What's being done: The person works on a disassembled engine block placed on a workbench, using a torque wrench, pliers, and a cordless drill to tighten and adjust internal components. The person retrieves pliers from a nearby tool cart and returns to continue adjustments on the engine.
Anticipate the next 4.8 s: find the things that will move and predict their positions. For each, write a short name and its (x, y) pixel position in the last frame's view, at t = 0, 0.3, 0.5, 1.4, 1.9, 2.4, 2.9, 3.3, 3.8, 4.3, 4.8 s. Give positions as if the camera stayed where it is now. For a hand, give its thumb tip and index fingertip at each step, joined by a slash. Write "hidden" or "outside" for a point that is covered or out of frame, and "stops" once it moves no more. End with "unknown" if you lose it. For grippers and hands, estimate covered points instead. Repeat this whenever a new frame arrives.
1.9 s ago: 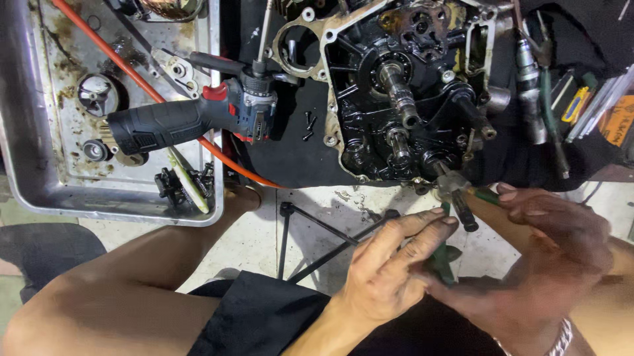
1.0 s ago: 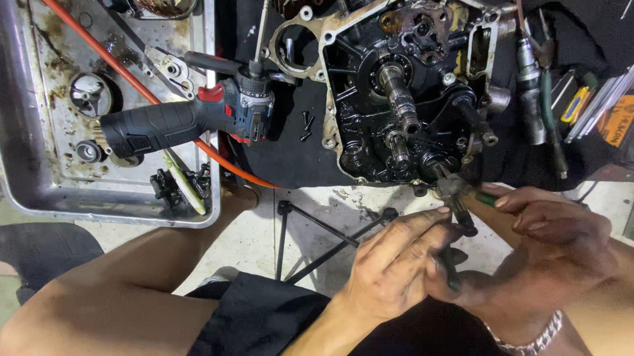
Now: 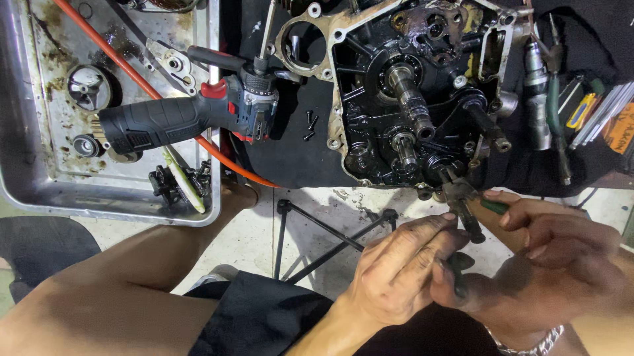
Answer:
green-handled snap ring pliers: (468, 206) (469, 205) (471, 204) (501, 237) (601, 334) outside outside (630, 251) outside (611, 221) outside
small metal washer: hidden hidden hidden hidden hidden hidden hidden hidden hidden (533, 164) (552, 178)
left hand: (447, 260)/(449, 230) (451, 262)/(452, 230) (451, 260)/(453, 230) (478, 310)/(485, 276) outside (379, 234)/(385, 221) (479, 236)/(471, 222) (523, 193)/(519, 181) (539, 179)/(546, 152) (527, 174)/(539, 156) (549, 192)/(560, 175)
right hand: (429, 272)/(552, 238) (432, 268)/(550, 229) (431, 268)/(555, 235) (479, 290)/(547, 279) (618, 322)/outside outside outside (600, 175)/(611, 163) (572, 187)/(564, 153) (538, 172)/(530, 167) (557, 189)/(548, 177)

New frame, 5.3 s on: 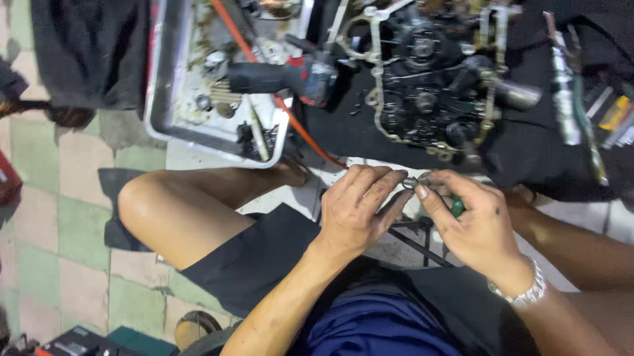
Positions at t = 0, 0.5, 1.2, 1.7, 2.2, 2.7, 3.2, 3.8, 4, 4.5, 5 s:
green-handled snap ring pliers: (456, 210) (436, 189) (430, 180) (538, 178) (529, 114) (548, 105) stops
pale green toothbrush: (257, 131) (257, 131) (189, 96) (259, 79) stops
small metal washer: (410, 183) (407, 161) hidden hidden hidden hidden hidden hidden hidden hidden hidden
left hand: (406, 194)/(400, 171) (261, 135)/(253, 123) (210, 102)/(196, 105) (345, 132)/(333, 114) (471, 159)/(479, 132) (468, 156)/(471, 117) (471, 162)/(472, 131) (468, 159)/(462, 167) (472, 150)/(465, 160) (496, 135)/(471, 144) (470, 147)/(472, 120)
right hand: (419, 191)/(423, 176) (406, 164)/(408, 158) (408, 172)/(410, 164) (478, 211)/(463, 202) (526, 176)/(504, 153) (510, 148)/(516, 125) (502, 161)/(507, 118) (515, 147)/(509, 137) (506, 156)/(499, 146) (495, 161)/(494, 147) (504, 145)/(507, 141)

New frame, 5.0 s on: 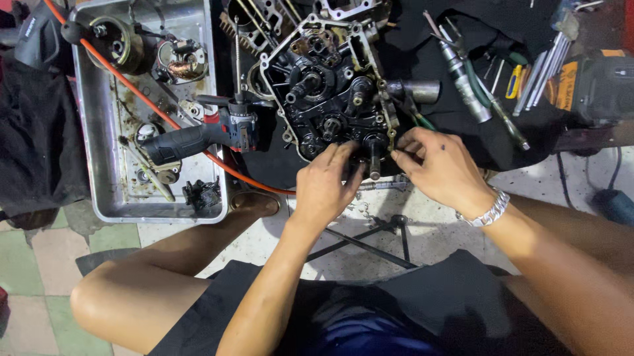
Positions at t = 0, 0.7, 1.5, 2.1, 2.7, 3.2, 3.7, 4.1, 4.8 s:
black rag: hidden hidden hidden hidden (490, 25) (520, 22) (480, 95) (534, 95) outside
left hand: (363, 166)/(355, 142) (368, 177)/(365, 144) (364, 186)/(349, 177) (360, 191)/(349, 183) (430, 154)/(457, 163) (434, 120)/(456, 119) (442, 46)/(442, 49) outside outside
right hand: (394, 155)/(401, 148) (389, 160)/(398, 148) (439, 155)/(447, 137) (427, 130)/(448, 105) (502, 101)/(527, 77) (514, 32)/(529, 20) (506, 118)/(509, 110) (544, 103)/(574, 71) outside

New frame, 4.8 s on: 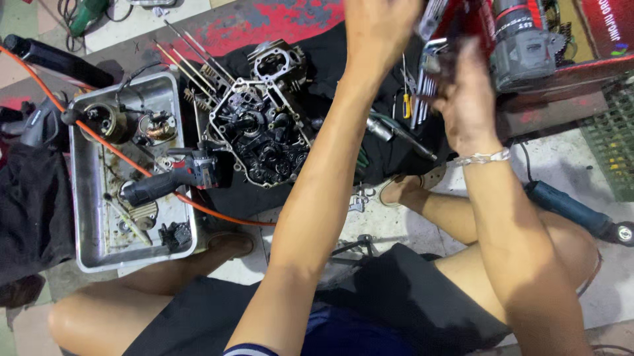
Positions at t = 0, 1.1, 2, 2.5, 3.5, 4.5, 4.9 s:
long flathead screwdriver: hidden hidden (418, 138) (381, 193) (382, 195) (388, 179) (382, 173)
black rag: (444, 74) (336, 213) (255, 157) stops
left hand: outside (315, 183)/(318, 191) (287, 179)/(285, 182) (334, 173)/(335, 181) (315, 150)/(309, 154) (319, 151)/(311, 148) (321, 153)/(314, 147)
right hand: (473, 46)/(453, 38) (333, 218)/(345, 199) (425, 154)/(451, 150) (388, 211)/(405, 209) (397, 210)/(399, 228) (403, 195)/(403, 206) (399, 187)/(400, 203)

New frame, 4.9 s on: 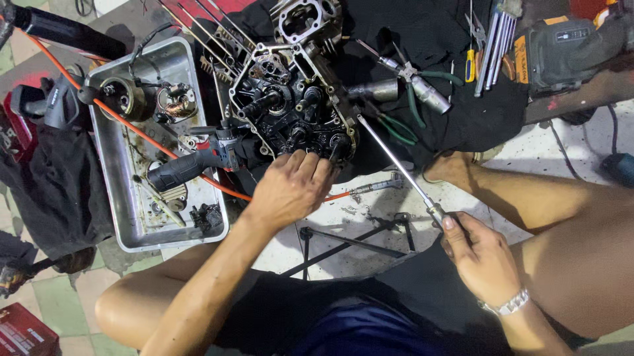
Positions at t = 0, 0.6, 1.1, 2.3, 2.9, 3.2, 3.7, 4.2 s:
long flathead screwdriver: (416, 186) (430, 53) (436, 74) stops
left hand: (331, 175)/(319, 168) (328, 186)/(308, 179) (304, 191)/(287, 182) (301, 184)/(288, 179) (300, 194)/(277, 185) (298, 185)/(282, 181) (319, 172)/(294, 153) (316, 173)/(298, 153)
right hand: (445, 218)/(444, 234) (438, 87)/(465, 59) (287, 196)/(316, 195) (292, 187)/(320, 189) (339, 132)/(362, 122) (320, 139)/(339, 120) (317, 140)/(334, 118) (323, 140)/(342, 113)

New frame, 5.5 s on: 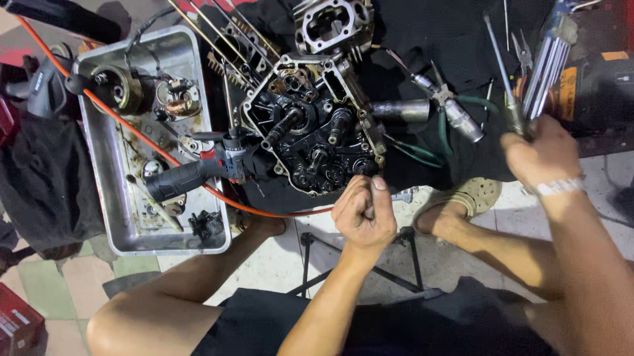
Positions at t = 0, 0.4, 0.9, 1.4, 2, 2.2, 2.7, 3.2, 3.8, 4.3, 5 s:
long flathead screwdriver: (507, 87) (462, 256) (461, 270) (467, 274) (463, 277) (439, 255) (462, 274) (460, 275) (460, 267) (471, 274) (491, 273)
open engine block: (312, 127) (312, 127) (312, 127) (312, 127) (310, 146) (315, 148) (310, 151) (310, 148) (316, 157) (322, 148) (321, 144)
left hand: (379, 177)/(370, 206) (380, 229)/(369, 235) (385, 229)/(364, 241) (386, 233)/(367, 246) (384, 241)/(364, 260) (399, 255)/(385, 271) (392, 243)/(373, 260) (389, 249)/(372, 266) (397, 258)/(380, 275) (394, 240)/(379, 254) (400, 247)/(387, 261)
right hand: (506, 139)/(534, 131) (497, 295)/(500, 283) (495, 312)/(503, 298) (502, 319)/(513, 305) (494, 321)/(504, 309) (483, 317)/(477, 296) (496, 319)/(504, 295) (491, 323)/(499, 301) (518, 335)/(495, 308) (502, 322)/(513, 301) (528, 326)/(542, 313)

